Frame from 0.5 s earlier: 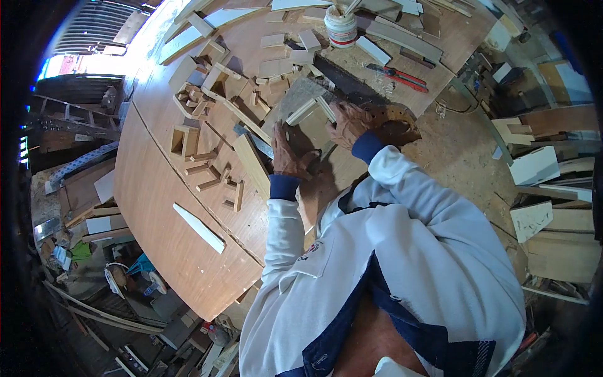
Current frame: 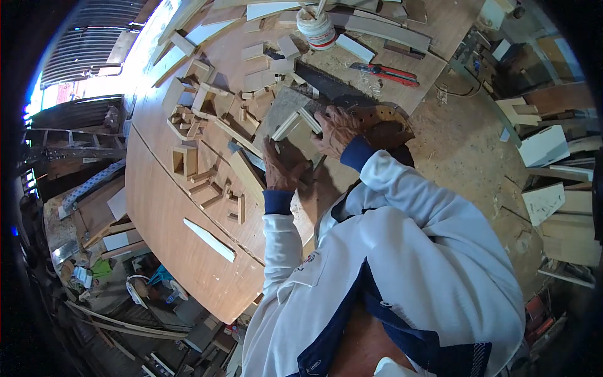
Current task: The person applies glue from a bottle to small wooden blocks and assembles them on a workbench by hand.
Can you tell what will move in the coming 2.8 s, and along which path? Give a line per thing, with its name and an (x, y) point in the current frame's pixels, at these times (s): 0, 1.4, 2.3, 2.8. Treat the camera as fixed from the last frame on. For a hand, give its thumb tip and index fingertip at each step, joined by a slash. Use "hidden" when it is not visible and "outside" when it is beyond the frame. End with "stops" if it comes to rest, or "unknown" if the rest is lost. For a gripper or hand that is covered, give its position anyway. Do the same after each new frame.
small pale wooden block: (310, 120) (312, 109) (320, 74) hidden
right hand: (315, 135)/(320, 114) (309, 117)/(318, 102) (321, 80)/(325, 64) (264, 79)/(260, 71)

